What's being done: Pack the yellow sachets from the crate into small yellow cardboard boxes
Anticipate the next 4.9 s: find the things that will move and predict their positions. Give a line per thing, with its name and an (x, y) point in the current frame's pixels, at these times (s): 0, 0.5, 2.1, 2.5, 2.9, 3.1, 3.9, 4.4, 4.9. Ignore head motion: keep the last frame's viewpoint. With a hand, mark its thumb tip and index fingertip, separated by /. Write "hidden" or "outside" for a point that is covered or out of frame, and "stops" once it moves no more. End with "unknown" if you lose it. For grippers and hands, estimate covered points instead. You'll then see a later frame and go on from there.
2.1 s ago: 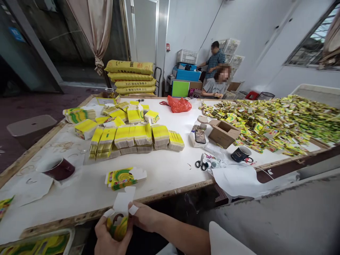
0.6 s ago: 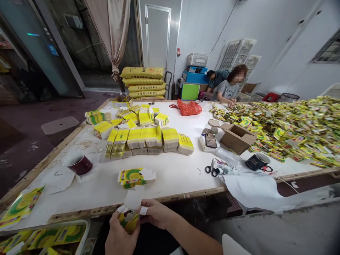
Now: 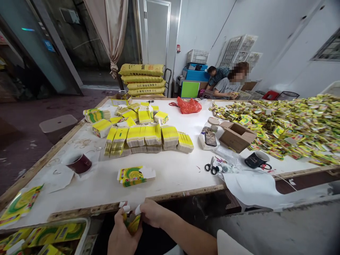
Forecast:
small yellow cardboard box: (132, 220) (134, 210) (125, 218) hidden hidden hidden hidden hidden hidden
small yellow cardboard box: (134, 174) (134, 174) (134, 174) (134, 174) (133, 173) (127, 183) (123, 208) (120, 220) (130, 222)
left hand: (138, 218)/(126, 208) (133, 219)/(124, 207) (130, 226)/(119, 213) outside (128, 219)/(121, 209) (106, 221)/(107, 206) (100, 223)/(102, 205) (131, 214)/(114, 205) (139, 221)/(125, 210)
right hand: (130, 211)/(122, 209) (139, 205)/(128, 193) (139, 209)/(138, 192) (148, 177)/(148, 176) (141, 179)/(141, 175) (137, 194)/(137, 189) (143, 197)/(140, 201) (134, 213)/(132, 211) (134, 201)/(127, 216)

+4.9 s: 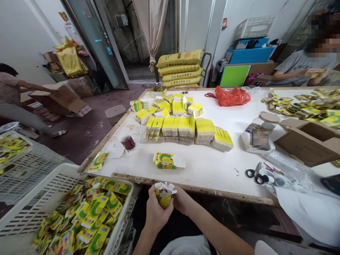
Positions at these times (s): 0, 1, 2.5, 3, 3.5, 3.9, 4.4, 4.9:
small yellow cardboard box: (164, 197) (166, 191) (160, 190) (163, 185) (158, 184) (154, 187) (155, 186) (157, 185)
left hand: (170, 199)/(159, 186) (168, 196)/(163, 183) (165, 198)/(156, 180) (167, 195)/(157, 178) (159, 193)/(148, 178) (160, 193)/(148, 178) (152, 187)/(145, 181) (155, 186)/(150, 181)
right hand: (167, 181)/(160, 190) (164, 183)/(161, 182) (169, 193)/(162, 187) (171, 190)/(165, 187) (166, 186)/(166, 167) (159, 190)/(154, 180) (164, 191)/(162, 184) (167, 186)/(162, 170)

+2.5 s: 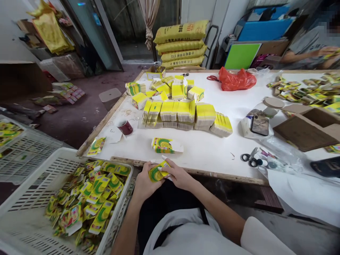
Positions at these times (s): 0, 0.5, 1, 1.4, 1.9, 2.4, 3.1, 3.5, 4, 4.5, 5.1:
small yellow cardboard box: (158, 172) (161, 167) (156, 167) (153, 169) (154, 168) (156, 168) (158, 165) (158, 167) (157, 166) (156, 167) (162, 168)
left hand: (163, 179)/(154, 163) (165, 177)/(155, 161) (157, 175)/(146, 161) (158, 175)/(146, 161) (150, 169)/(144, 164) (153, 169)/(148, 164) (154, 168)/(149, 164) (155, 168)/(149, 164) (152, 171)/(146, 167) (150, 174)/(145, 173) (156, 175)/(153, 176)
right hand: (167, 175)/(160, 169) (169, 172)/(163, 169) (164, 168)/(164, 151) (157, 172)/(152, 163) (162, 173)/(160, 167) (165, 168)/(160, 154) (166, 168)/(163, 149) (169, 167)/(161, 158) (170, 154)/(172, 158) (168, 160)/(170, 160) (171, 163)/(171, 160)

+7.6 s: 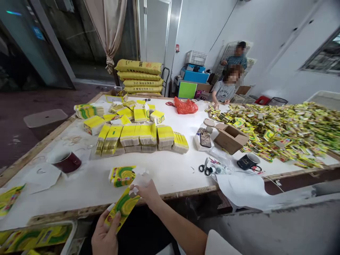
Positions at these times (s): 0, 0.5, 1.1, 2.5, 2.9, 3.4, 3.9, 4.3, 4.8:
small yellow cardboard box: (124, 206) (128, 204) (131, 219) (127, 220) (124, 219) (122, 219) (119, 219) (123, 215) (124, 209)
left hand: (120, 212)/(112, 208) (130, 210)/(112, 202) (137, 226)/(128, 211) (135, 225)/(121, 213) (132, 224)/(128, 212) (132, 223)/(127, 216) (131, 219)/(120, 210) (131, 217)/(119, 206) (130, 217)/(117, 202)
right hand: (129, 186)/(137, 180) (127, 193)/(134, 182) (126, 205)/(122, 202) (126, 209)/(125, 206) (123, 204)/(124, 206) (120, 207)/(122, 202) (124, 216)/(121, 201) (132, 205)/(127, 195) (129, 212)/(127, 201)

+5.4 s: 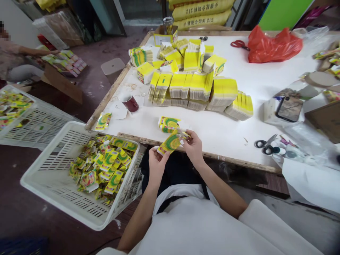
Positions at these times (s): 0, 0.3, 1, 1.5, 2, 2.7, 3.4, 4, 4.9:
small yellow cardboard box: (171, 124) (171, 124) (171, 124) (171, 124) (171, 124) (171, 124) (144, 150) (159, 158) (168, 159)
left hand: (168, 151)/(160, 147) (163, 148)/(156, 145) (162, 147)/(155, 141) (164, 150)/(158, 142) (162, 150)/(155, 143) (114, 169)/(90, 171) (130, 150)/(148, 146) (159, 177)/(158, 146) (170, 165)/(165, 151)
right hand: (180, 139)/(182, 131) (178, 146)/(174, 135) (175, 146)/(172, 144) (173, 148)/(174, 126) (177, 139)/(174, 128) (177, 129)/(178, 125) (156, 161)/(159, 153) (175, 155)/(168, 159) (170, 159)/(164, 150)

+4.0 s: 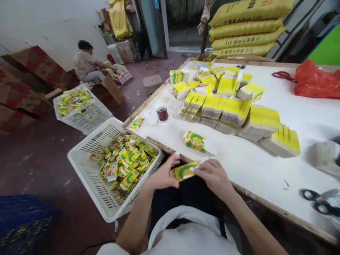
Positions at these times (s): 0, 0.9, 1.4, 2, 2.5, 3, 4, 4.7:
small yellow cardboard box: (184, 171) (190, 175) (192, 173) (192, 179) (189, 170) (190, 172) hidden hidden
small yellow cardboard box: (196, 140) (196, 140) (196, 140) (196, 140) (196, 140) (196, 140) (190, 150) (192, 150)
small stack of flat yellow boxes: (195, 142) (195, 142) (195, 142) (195, 142) (195, 142) (195, 142) (189, 153) (192, 153)
left hand: (183, 190)/(184, 159) (190, 183)/(188, 165) (192, 179)/(187, 165) (193, 187)/(192, 169) (188, 180)/(185, 167) (192, 184)/(188, 167) (177, 173)/(176, 162) (183, 176)/(183, 167)
right hand: (200, 173)/(192, 175) (192, 176)/(187, 165) (201, 162)/(190, 162) (192, 169)/(184, 164) (197, 173)/(191, 162) (197, 176)/(190, 170) (194, 157)/(191, 144) (200, 156)/(199, 153)

